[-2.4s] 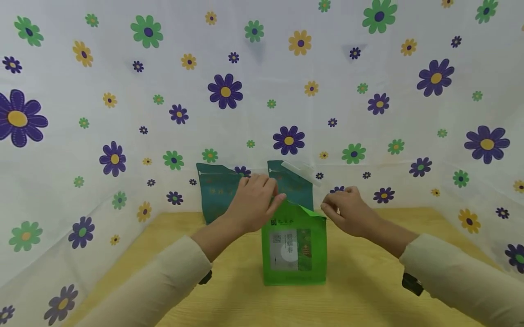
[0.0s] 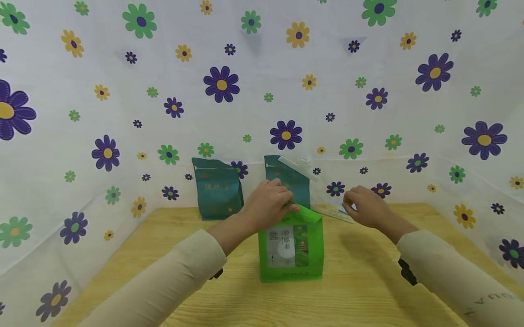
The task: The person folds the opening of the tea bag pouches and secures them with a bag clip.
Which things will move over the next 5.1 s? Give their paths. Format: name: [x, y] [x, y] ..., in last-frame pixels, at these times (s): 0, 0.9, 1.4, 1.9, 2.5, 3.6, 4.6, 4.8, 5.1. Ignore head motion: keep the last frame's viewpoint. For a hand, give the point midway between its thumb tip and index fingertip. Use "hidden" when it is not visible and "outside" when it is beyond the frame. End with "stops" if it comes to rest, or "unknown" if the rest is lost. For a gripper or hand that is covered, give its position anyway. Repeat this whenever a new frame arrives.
clear yellowish bag clip: [332, 212] [332, 212] [335, 215] [341, 220] [350, 233] [350, 233] [341, 218] [339, 216] [339, 211]
right hand: [332, 204] [338, 218] [343, 222] [349, 228] [353, 234] [338, 223] [329, 211] [327, 209] [327, 203]

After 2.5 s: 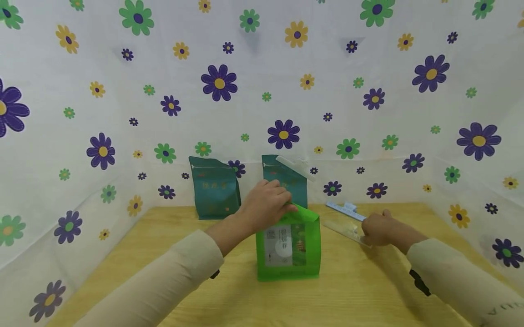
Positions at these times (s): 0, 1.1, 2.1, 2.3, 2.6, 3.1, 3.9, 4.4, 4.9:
clear yellowish bag clip: [347, 233] [347, 233] [339, 218] [336, 215] [337, 211] [335, 208] [319, 211] [306, 209] [301, 206]
right hand: [350, 233] [334, 222] [326, 211] [324, 208] [324, 202] [325, 200] [311, 203] [298, 201] [295, 201]

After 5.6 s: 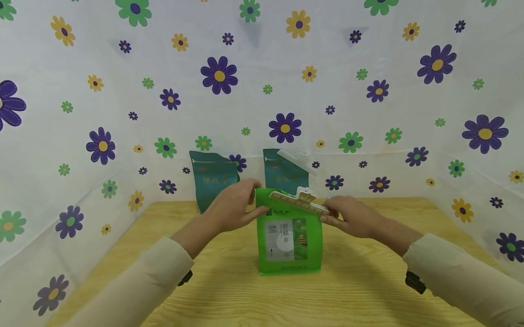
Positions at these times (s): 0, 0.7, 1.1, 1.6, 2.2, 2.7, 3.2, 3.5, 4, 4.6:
bright green tea pouch: [289, 234] [289, 235] [288, 234] [289, 234] [289, 229] [291, 217] [290, 207] [289, 201] [289, 194] [288, 194]
clear yellowish bag clip: [300, 201] [300, 200] [300, 200] [300, 201] [301, 197] [301, 188] [300, 179] [299, 174] [297, 169] [297, 170]
left hand: [256, 198] [256, 222] [260, 230] [266, 237] [268, 234] [266, 223] [265, 213] [262, 209] [260, 203] [253, 206]
right hand: [309, 216] [304, 235] [299, 240] [298, 242] [301, 239] [302, 229] [301, 219] [300, 212] [300, 206] [303, 212]

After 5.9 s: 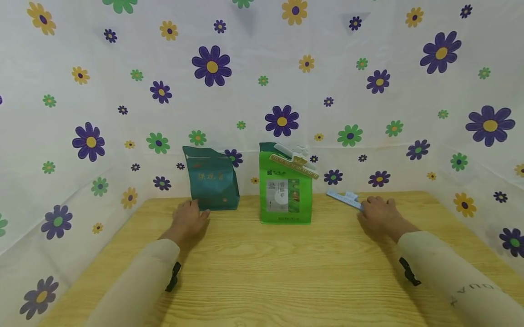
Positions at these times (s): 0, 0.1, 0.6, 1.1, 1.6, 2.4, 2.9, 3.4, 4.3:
teal tea pouch: [211, 180] [211, 180] [212, 180] [216, 184] [216, 185] [214, 192] [212, 199] [213, 205] [231, 212]
light blue bag clip: [347, 200] [347, 200] [351, 203] [354, 204] [355, 205] [358, 213] [360, 218] [363, 226] [346, 229]
left hand: [199, 203] [197, 204] [192, 201] [196, 203] [197, 202] [193, 208] [191, 214] [193, 220] [206, 225]
right hand: [347, 209] [347, 209] [354, 210] [354, 213] [355, 214] [358, 222] [361, 227] [366, 235] [351, 237]

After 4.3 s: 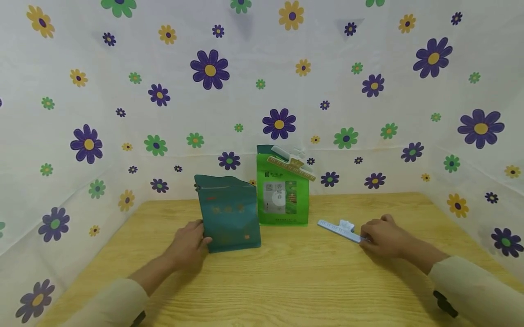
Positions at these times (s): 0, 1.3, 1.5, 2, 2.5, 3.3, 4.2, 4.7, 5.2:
teal tea pouch: [228, 213] [267, 216] [273, 216] [287, 217] [287, 219] [287, 222] stops
light blue bag clip: [342, 230] [331, 229] [326, 228] [339, 233] stops
left hand: [204, 227] [238, 228] [243, 228] [254, 229] [253, 204] [286, 180] [280, 193] stops
right hand: [347, 238] [327, 232] [322, 231] [309, 220] [307, 197] [298, 195] [293, 194] [293, 199] [296, 202]

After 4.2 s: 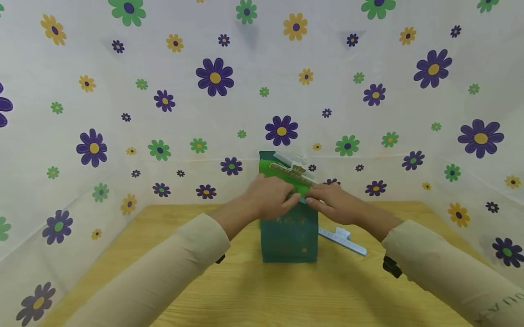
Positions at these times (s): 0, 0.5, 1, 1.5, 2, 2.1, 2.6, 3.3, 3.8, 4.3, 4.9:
light blue bag clip: [342, 240] [342, 240] [342, 240] [342, 240] [342, 240] [342, 240] [342, 240] [340, 238] [343, 220] [346, 198] [331, 194]
right hand: [295, 200] [295, 205] [298, 208] [298, 208] [312, 204] [315, 204] [327, 225] [324, 226] [326, 213] [332, 192] [323, 189]

